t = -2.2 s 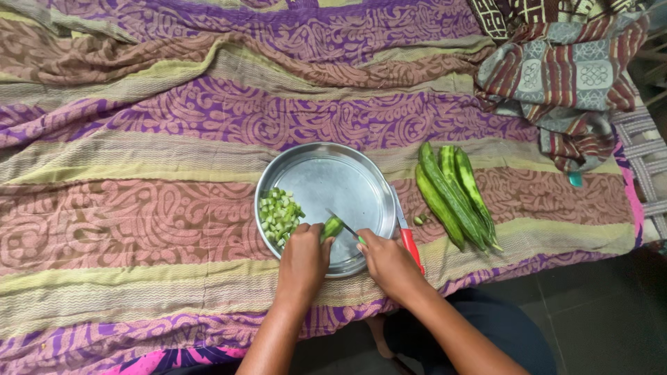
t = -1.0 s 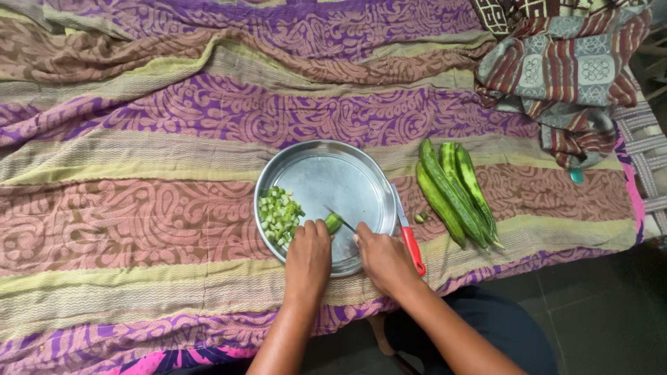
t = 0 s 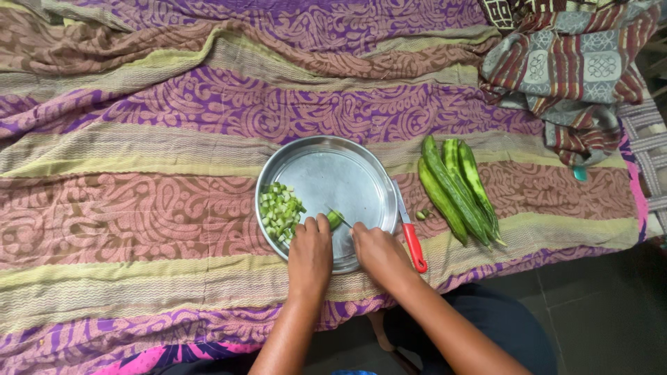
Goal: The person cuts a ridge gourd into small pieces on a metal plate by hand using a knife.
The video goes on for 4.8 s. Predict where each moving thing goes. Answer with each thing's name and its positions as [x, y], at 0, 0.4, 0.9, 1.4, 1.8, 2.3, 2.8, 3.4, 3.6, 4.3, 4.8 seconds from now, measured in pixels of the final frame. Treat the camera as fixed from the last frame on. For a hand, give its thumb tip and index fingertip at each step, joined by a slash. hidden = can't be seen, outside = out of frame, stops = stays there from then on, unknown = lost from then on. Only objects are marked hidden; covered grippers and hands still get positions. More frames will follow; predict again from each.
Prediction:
green-handled knife: [347, 224] [348, 229] [354, 236] [374, 260] [384, 208] [350, 200] [349, 204] [342, 206] [346, 207] [353, 242] [345, 242]
short ridge gourd chunk: [332, 221] [331, 221] [332, 220] [329, 220] [332, 214] [335, 207] [335, 207] [322, 193] [310, 179] [288, 164] [288, 164]
round gourd slice: hidden hidden hidden [353, 217] [353, 217] [353, 215] [345, 245] [346, 246] [347, 247] [332, 234] [329, 235]
left hand: [318, 239]/[316, 222] [317, 237]/[315, 226] [315, 237]/[314, 224] [316, 234]/[315, 224] [329, 223]/[317, 206] [326, 231]/[321, 206] [330, 232]/[324, 216] [346, 260]/[339, 236] [341, 259]/[339, 239] [332, 246]/[322, 231] [331, 245]/[320, 235]
right hand: [353, 233]/[360, 238] [352, 234]/[358, 239] [365, 248]/[368, 252] [384, 267]/[394, 273] [391, 225]/[399, 235] [359, 215]/[365, 216] [356, 222]/[355, 226] [350, 222]/[346, 227] [356, 226]/[349, 224] [364, 254]/[357, 238] [354, 257]/[349, 239]

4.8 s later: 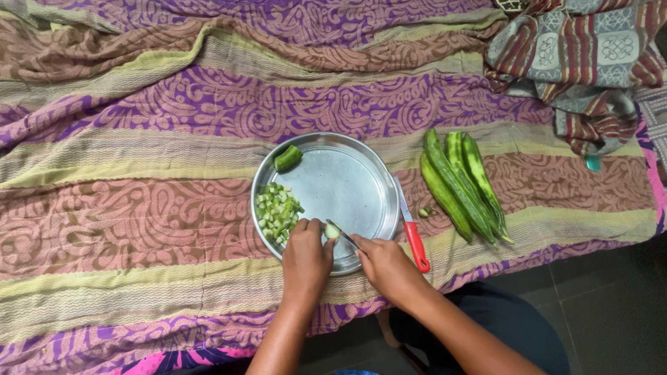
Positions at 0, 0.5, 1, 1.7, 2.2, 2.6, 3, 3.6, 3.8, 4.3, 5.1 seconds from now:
green-handled knife: [348, 237] [346, 240] [348, 244] [365, 234] [357, 236] [353, 240] [351, 242] [370, 249] [368, 236] [353, 241] [349, 242]
right hand: [358, 252]/[352, 234] [358, 253]/[349, 236] [364, 260]/[357, 245] [376, 242]/[370, 233] [368, 248]/[360, 232] [365, 252]/[355, 238] [364, 254]/[353, 240] [376, 258]/[370, 245] [381, 249]/[370, 237] [364, 255]/[355, 239] [363, 257]/[353, 239]

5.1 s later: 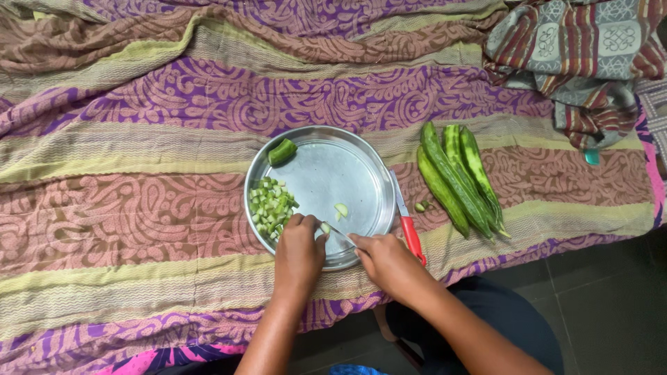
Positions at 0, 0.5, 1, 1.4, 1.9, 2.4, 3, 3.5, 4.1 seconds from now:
green-handled knife: [344, 236] [342, 237] [348, 243] [350, 243] [379, 222] [372, 217] [371, 218] [362, 225] [352, 235]
left hand: [325, 236]/[318, 225] [326, 235]/[316, 227] [327, 236]/[317, 223] [326, 236]/[323, 225] [326, 235]/[327, 214] [341, 234]/[331, 228] [336, 231]/[320, 222] [335, 233]/[331, 223] [334, 230]/[324, 221]
right hand: [358, 252]/[348, 234] [356, 251]/[347, 237] [363, 255]/[355, 245] [364, 254]/[357, 247] [395, 240]/[387, 230] [382, 232]/[377, 216] [379, 231]/[373, 215] [371, 238]/[363, 222] [362, 249]/[356, 235]

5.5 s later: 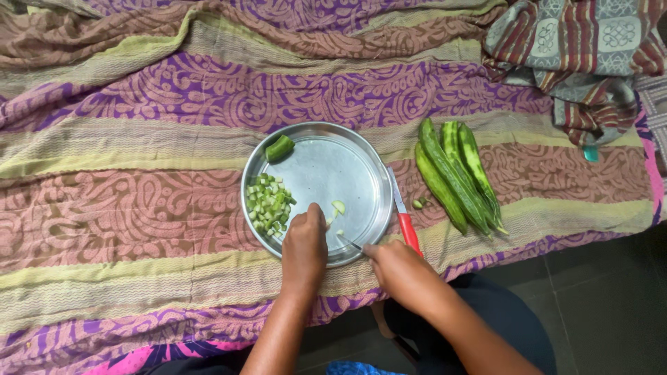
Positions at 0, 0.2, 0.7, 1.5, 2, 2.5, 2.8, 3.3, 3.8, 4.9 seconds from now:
green-handled knife: [356, 246] [362, 244] [372, 213] [370, 213] [369, 213] [363, 216] [352, 229] [347, 234] [345, 235] [363, 226]
small gourd wedge: [339, 207] [339, 207] [339, 207] [339, 207] [335, 215] [332, 224] [330, 225] [329, 224] [328, 223] hidden
left hand: [323, 223]/[318, 221] [327, 225]/[322, 216] [338, 233]/[334, 224] [323, 230]/[328, 223] [322, 232]/[339, 203] [332, 226]/[326, 215] [333, 237]/[321, 224] [330, 231]/[320, 227] [324, 228]/[317, 230] [323, 233]/[325, 218]
right hand: [374, 259]/[364, 252] [376, 255]/[366, 242] [381, 226]/[375, 212] [379, 226]/[374, 214] [375, 225]/[371, 211] [373, 229]/[368, 215] [361, 241]/[356, 228] [356, 245]/[348, 234] [360, 248]/[354, 243] [375, 238]/[366, 225]

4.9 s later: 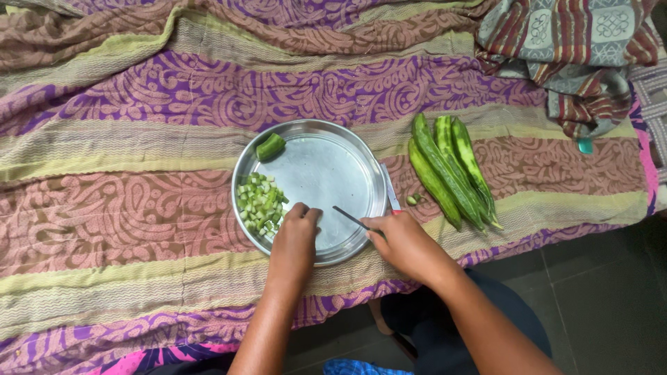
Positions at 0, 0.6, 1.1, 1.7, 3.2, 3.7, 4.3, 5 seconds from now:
green-handled knife: [357, 222] [345, 226] [347, 223] [337, 234] [338, 234] [340, 233] [338, 238] [354, 212]
left hand: [317, 230]/[319, 215] [319, 229]/[309, 218] [322, 230]/[317, 222] [320, 228]/[314, 224] [319, 230]/[309, 224] [321, 231]/[312, 226] [313, 227]/[310, 228] [325, 234]/[331, 225]
right hand: [369, 234]/[360, 221] [354, 239]/[347, 224] [357, 238]/[349, 221] [347, 244]/[337, 232] [351, 247]/[338, 234] [352, 246]/[340, 232] [353, 249]/[346, 243] [365, 226]/[359, 210]

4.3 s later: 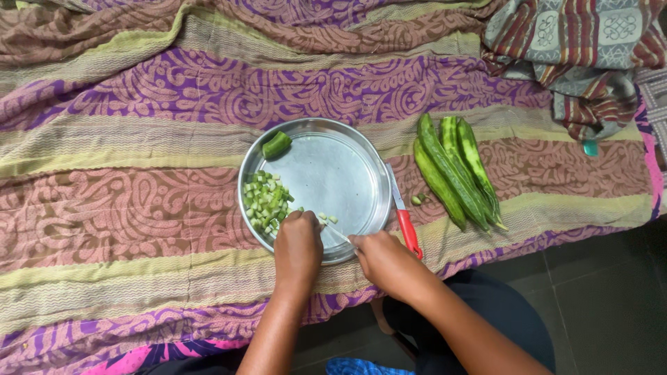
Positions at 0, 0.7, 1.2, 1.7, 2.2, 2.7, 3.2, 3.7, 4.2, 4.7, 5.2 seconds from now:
green-handled knife: [343, 236] [359, 211] [339, 212] [328, 225] [342, 209] [352, 241] [334, 239] [322, 236] [349, 234] [336, 230] [338, 227]
short ridge gourd chunk: [276, 146] [276, 146] [276, 146] [276, 146] [276, 146] [276, 146] [279, 236] [303, 267] [323, 235] [311, 231] [315, 228]
left hand: [318, 226]/[315, 227] [330, 232]/[336, 224] [294, 224]/[301, 217] [267, 212]/[274, 206] [303, 226]/[296, 212] [295, 261]/[291, 244] [277, 248]/[272, 234] [294, 277]/[298, 259] [321, 243]/[319, 233] [313, 243]/[309, 231] [309, 238]/[310, 228]
right hand: [357, 248]/[350, 242] [370, 226]/[364, 210] [352, 228]/[344, 211] [340, 237]/[332, 226] [356, 224]/[349, 208] [361, 259]/[357, 243] [344, 257]/[341, 242] [331, 249]/[322, 231] [361, 248]/[352, 228] [347, 243]/[339, 225] [352, 241]/[351, 236]

